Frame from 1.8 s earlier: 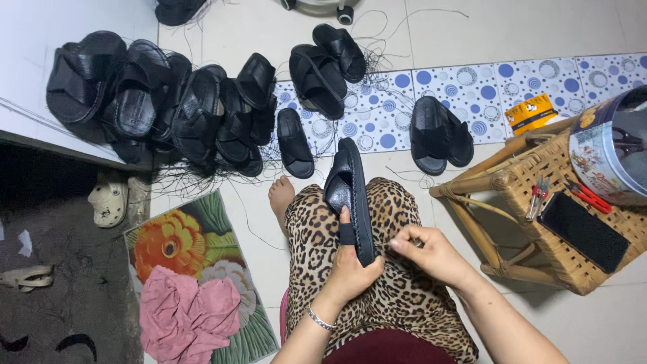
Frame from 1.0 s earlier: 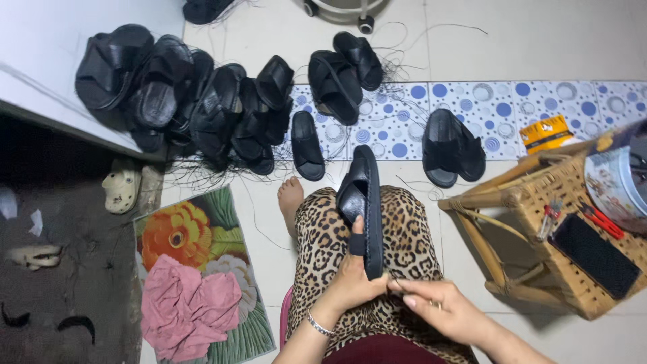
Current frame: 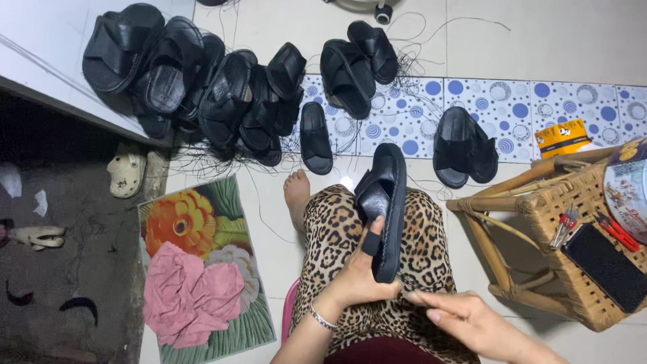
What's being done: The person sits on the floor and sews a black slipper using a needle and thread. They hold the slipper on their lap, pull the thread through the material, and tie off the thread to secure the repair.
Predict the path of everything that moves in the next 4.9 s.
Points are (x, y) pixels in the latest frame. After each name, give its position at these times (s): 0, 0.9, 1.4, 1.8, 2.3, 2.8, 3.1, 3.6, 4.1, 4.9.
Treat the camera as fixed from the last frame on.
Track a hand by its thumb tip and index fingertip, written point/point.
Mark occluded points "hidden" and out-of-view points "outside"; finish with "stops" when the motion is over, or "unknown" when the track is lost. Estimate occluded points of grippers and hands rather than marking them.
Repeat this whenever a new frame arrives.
black cross-strap slipper: (384, 210) (370, 204) (370, 207) (378, 209) (370, 210) (377, 221) (374, 219) (373, 229) stops
wooden-handled sewing awl: (417, 298) (418, 266) (465, 253) (504, 242) (551, 228) (532, 249) (520, 262) (497, 287) (447, 297) hidden
red and silver thread snips: (563, 229) (563, 229) (563, 229) (563, 229) (563, 229) (567, 224) (558, 224) (508, 240) (424, 253) (410, 271)
left hand: (398, 284)/(377, 217) (397, 266)/(363, 204) (396, 272)/(365, 206) (392, 281)/(375, 210) (388, 275)/(362, 214) (390, 288)/(370, 247) (399, 283)/(376, 264) (374, 274)/(370, 293) (340, 259)/(346, 247) (379, 270)/(358, 289)
right hand: (430, 315)/(411, 296) (405, 258)/(405, 244) (406, 281)/(400, 298) (417, 321)/(429, 328) (541, 231)/(540, 220) (550, 228)/(571, 223) (558, 237)/(564, 229) (506, 253)/(496, 242) (424, 272)/(412, 252) (408, 279)/(406, 255)

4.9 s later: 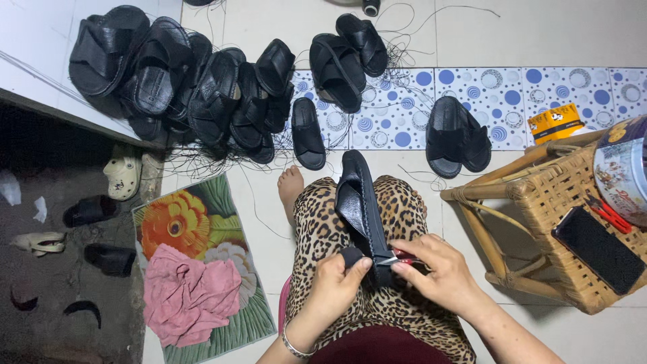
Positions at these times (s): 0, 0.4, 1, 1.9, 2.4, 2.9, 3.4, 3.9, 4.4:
black cross-strap slipper: (360, 214) (360, 210) (363, 217) (362, 213) (365, 217) (361, 216) (365, 218) (369, 220) (391, 220)
wooden-handled sewing awl: hidden hidden hidden (431, 297) (458, 322) (447, 315) (436, 309) (426, 303) (439, 297)
red and silver thread snips: (397, 259) (386, 257) (431, 253) (436, 246) (443, 283) (530, 304) (488, 272) (452, 245) (454, 246)
left hand: (367, 259)/(347, 279) (377, 267)/(366, 277) (307, 236)/(303, 236) (402, 279)/(360, 224) (399, 283)/(369, 225) (392, 282)/(365, 228) (365, 277)/(362, 260) (378, 256)/(378, 261) (392, 271)/(371, 269)
right hand: (395, 267)/(393, 243) (385, 267)/(394, 253) (412, 262)/(408, 235) (423, 257)/(404, 254) (427, 299)/(438, 306) (495, 319)/(477, 315) (406, 270)/(396, 248) (437, 244)/(431, 262) (437, 247)/(426, 254)

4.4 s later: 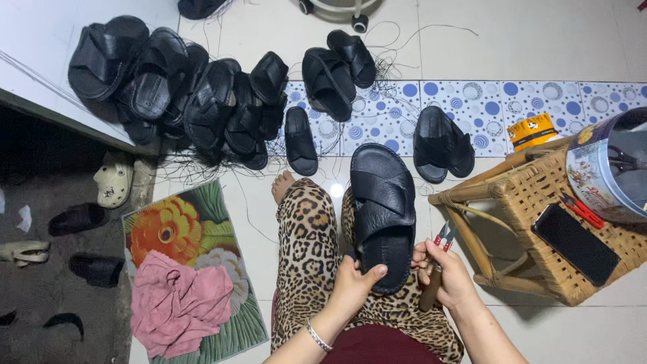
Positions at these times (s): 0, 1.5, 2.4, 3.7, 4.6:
black cross-strap slipper: (383, 216) (382, 212) (462, 136) stops
black slipper: (300, 141) (300, 141) (300, 141) (287, 149) (375, 210)
wooden-handled sewing awl: (430, 291) (415, 288) hidden hidden hidden
red and silver thread snips: (443, 241) (421, 244) (559, 174) (547, 172) (547, 172)
left hand: (384, 266)/(364, 266) (349, 246)/(374, 252) (315, 236)/(333, 239) (303, 154)/(292, 147) (378, 249)/(359, 254)
right hand: (427, 243)/(417, 251) (397, 263)/(407, 232) (549, 189)/(547, 183) unknown

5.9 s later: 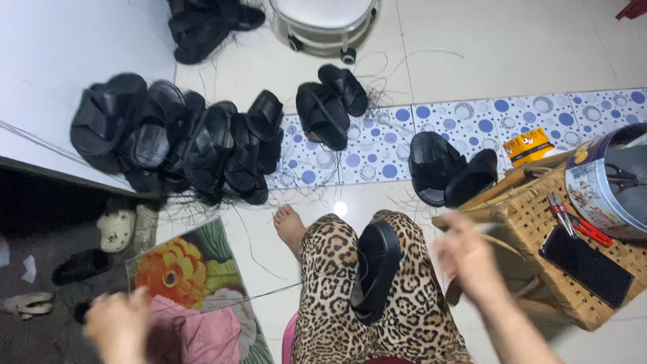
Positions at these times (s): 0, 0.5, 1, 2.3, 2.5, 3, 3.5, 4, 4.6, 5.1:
black slipper: (375, 271) (371, 266) (371, 264) (367, 252) stops
wooden-handled sewing awl: (455, 288) (402, 252) (397, 242) (414, 247) stops
left hand: (143, 284)/(128, 304) (388, 275)/(370, 214) (388, 274)/(371, 217) (406, 298)/(407, 293) (392, 290)/(411, 292) (385, 234)/(384, 229) (328, 203)/(352, 209) (310, 216)/(326, 207) (341, 258)/(333, 270) (342, 264)/(313, 232)
right hand: (438, 238)/(436, 217) (424, 276)/(401, 248) (421, 267)/(396, 246) (421, 307)/(416, 316) (396, 356)/(403, 360) (382, 218)/(353, 200) (329, 275)/(314, 238) (310, 308)/(307, 249) (331, 281)/(303, 247) (314, 287)/(300, 251)

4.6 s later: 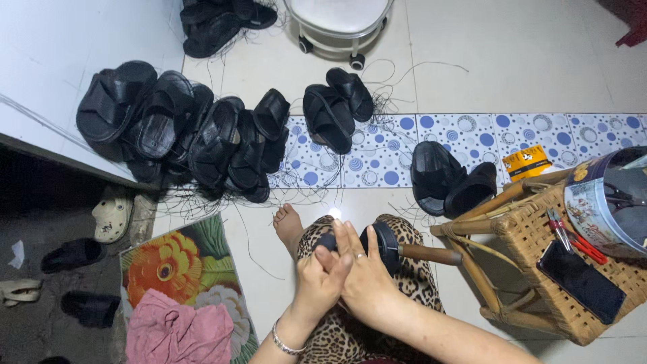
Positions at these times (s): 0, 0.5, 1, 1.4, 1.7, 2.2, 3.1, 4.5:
left hand: (349, 256)/(339, 269) (350, 262)/(324, 229) (274, 222)/(291, 218) (327, 248)/(324, 238) (264, 221)/(285, 228) (317, 247)/(321, 246) (265, 225)/(291, 232) (297, 231)/(307, 223)
right hand: (334, 280)/(311, 244) (318, 285)/(308, 248) (325, 284)/(319, 258) (318, 285)/(314, 238) (312, 297)/(300, 260) (310, 288)/(309, 245) (312, 292)/(302, 261) (328, 274)/(337, 228)

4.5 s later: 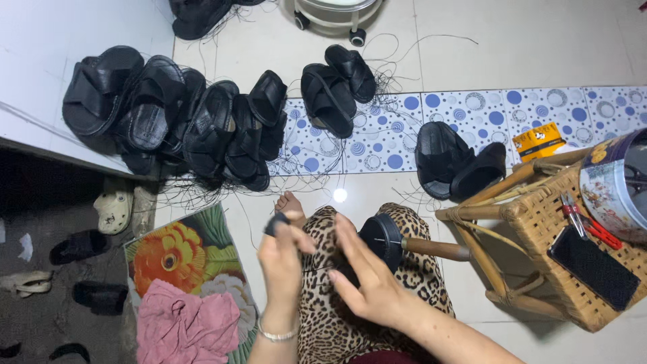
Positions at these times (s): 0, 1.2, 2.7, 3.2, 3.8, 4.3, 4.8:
black slipper: (380, 248) (380, 248) (380, 248) (373, 263) (384, 262) stops
wooden-handled sewing awl: (430, 248) (430, 248) (430, 248) (394, 243) (407, 247) (486, 260) (451, 261)
black sewing thread: hidden hidden hidden (373, 242) (382, 249) (430, 254) (409, 254)
left hand: (295, 228)/(306, 219) (300, 235)/(309, 230) (339, 272)/(347, 260) (375, 258)/(362, 254) (381, 257)/(383, 238) (362, 242)/(361, 217) (372, 248)/(371, 233)
right hand: (328, 272)/(336, 226) (338, 300)/(329, 249) (339, 303)/(335, 257) (395, 250)/(401, 241) (408, 260)/(401, 235) (473, 271)/(448, 230) (425, 260)/(423, 263)

